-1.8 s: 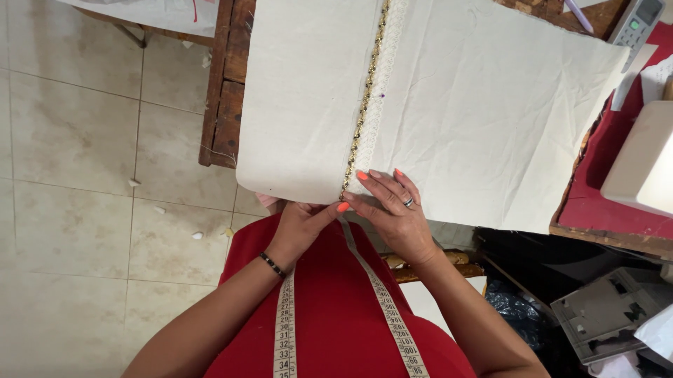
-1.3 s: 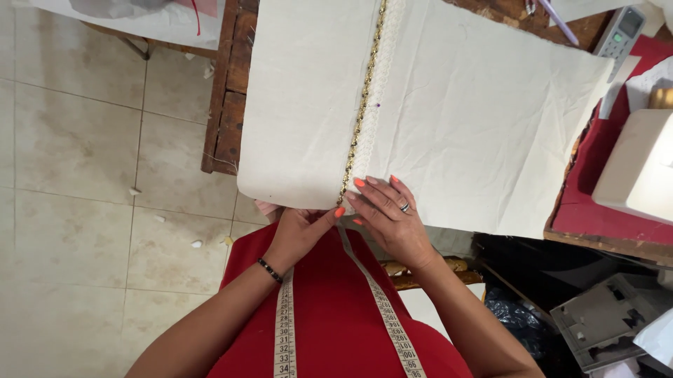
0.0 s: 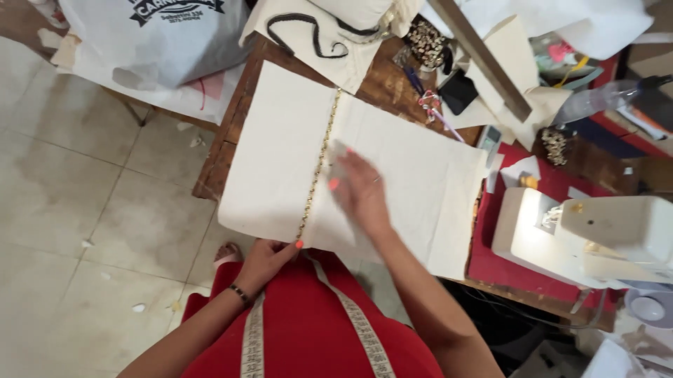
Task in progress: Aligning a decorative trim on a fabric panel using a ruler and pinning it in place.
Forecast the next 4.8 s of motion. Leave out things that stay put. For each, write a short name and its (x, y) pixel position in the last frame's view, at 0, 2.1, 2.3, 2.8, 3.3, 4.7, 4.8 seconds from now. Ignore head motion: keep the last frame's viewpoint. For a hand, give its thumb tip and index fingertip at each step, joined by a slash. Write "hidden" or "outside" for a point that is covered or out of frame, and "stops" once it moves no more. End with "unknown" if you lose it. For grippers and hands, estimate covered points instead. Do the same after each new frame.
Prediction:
left hand: (294, 245)/(293, 255) (294, 236)/(291, 228) (298, 235)/(296, 228) (297, 234)/(285, 259) (295, 244)/(295, 253) stops

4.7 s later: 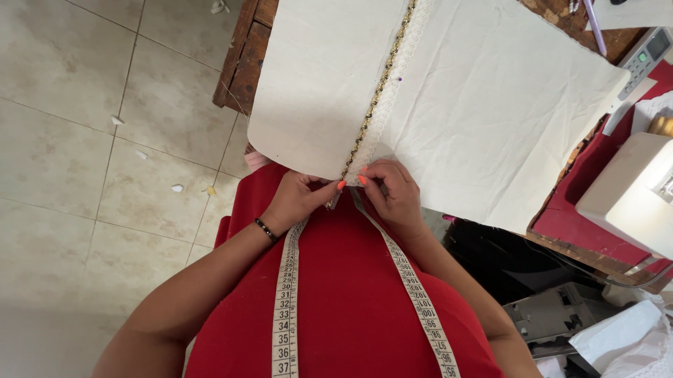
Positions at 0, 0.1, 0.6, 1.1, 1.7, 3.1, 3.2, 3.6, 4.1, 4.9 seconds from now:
cream fabric panel: (433, 92) (433, 92) (434, 93) (432, 93) (432, 95) (426, 97) (427, 97) (427, 98) (428, 95) (454, 98)
gold beaded white lace trim: (388, 76) (388, 76) (387, 77) (386, 78) (386, 83) (379, 91) (379, 90) (380, 88) (382, 86) (433, 87)
left hand: (343, 186)/(343, 183) (344, 186)/(343, 182) (346, 187)/(347, 181) (347, 187)/(351, 167) (347, 189)/(351, 167) (348, 194)/(352, 175) (345, 196)/(349, 179) (339, 197)/(341, 195) (335, 196)/(337, 192) (368, 108)/(376, 48)
right hand: (362, 175)/(364, 173) (360, 176)/(363, 175) (361, 181)/(362, 177) (362, 180)/(362, 178) (364, 180)/(363, 179) (363, 185)/(361, 184) (359, 186)/(360, 184) (364, 183)/(362, 160) (337, 184)/(345, 138) (425, 178)/(467, 143)

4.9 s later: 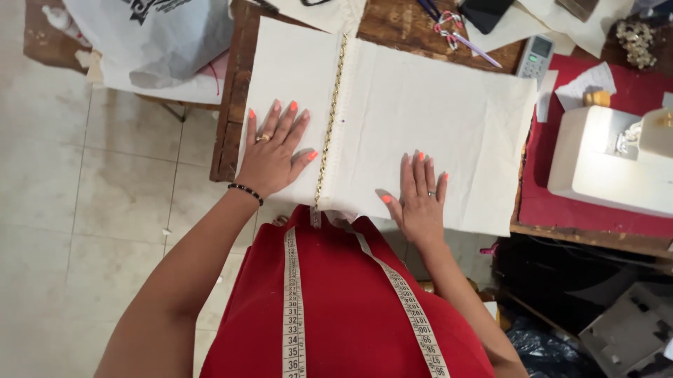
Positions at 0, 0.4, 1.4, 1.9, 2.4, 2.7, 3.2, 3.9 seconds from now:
cream fabric panel: (386, 131) (385, 121) (379, 145) (379, 145) (379, 143) (375, 146) (376, 144) (378, 137)
gold beaded white lace trim: (333, 121) (333, 121) (333, 121) (333, 121) (337, 111) (330, 114) (334, 113) (333, 96)
left hand: (314, 154)/(307, 114) (332, 155)/(336, 121) (335, 150)/(344, 116) (340, 77)/(343, 49) (337, 71)/(337, 55) (336, 68)/(340, 54) (339, 73)/(344, 56) (342, 50)/(337, 49)
right hand: (382, 196)/(405, 159) (386, 183)/(409, 147) (360, 200)/(378, 163) (367, 143)/(366, 126) (352, 65)/(351, 51) (372, 31)/(372, 23) outside (349, 47)/(354, 48)

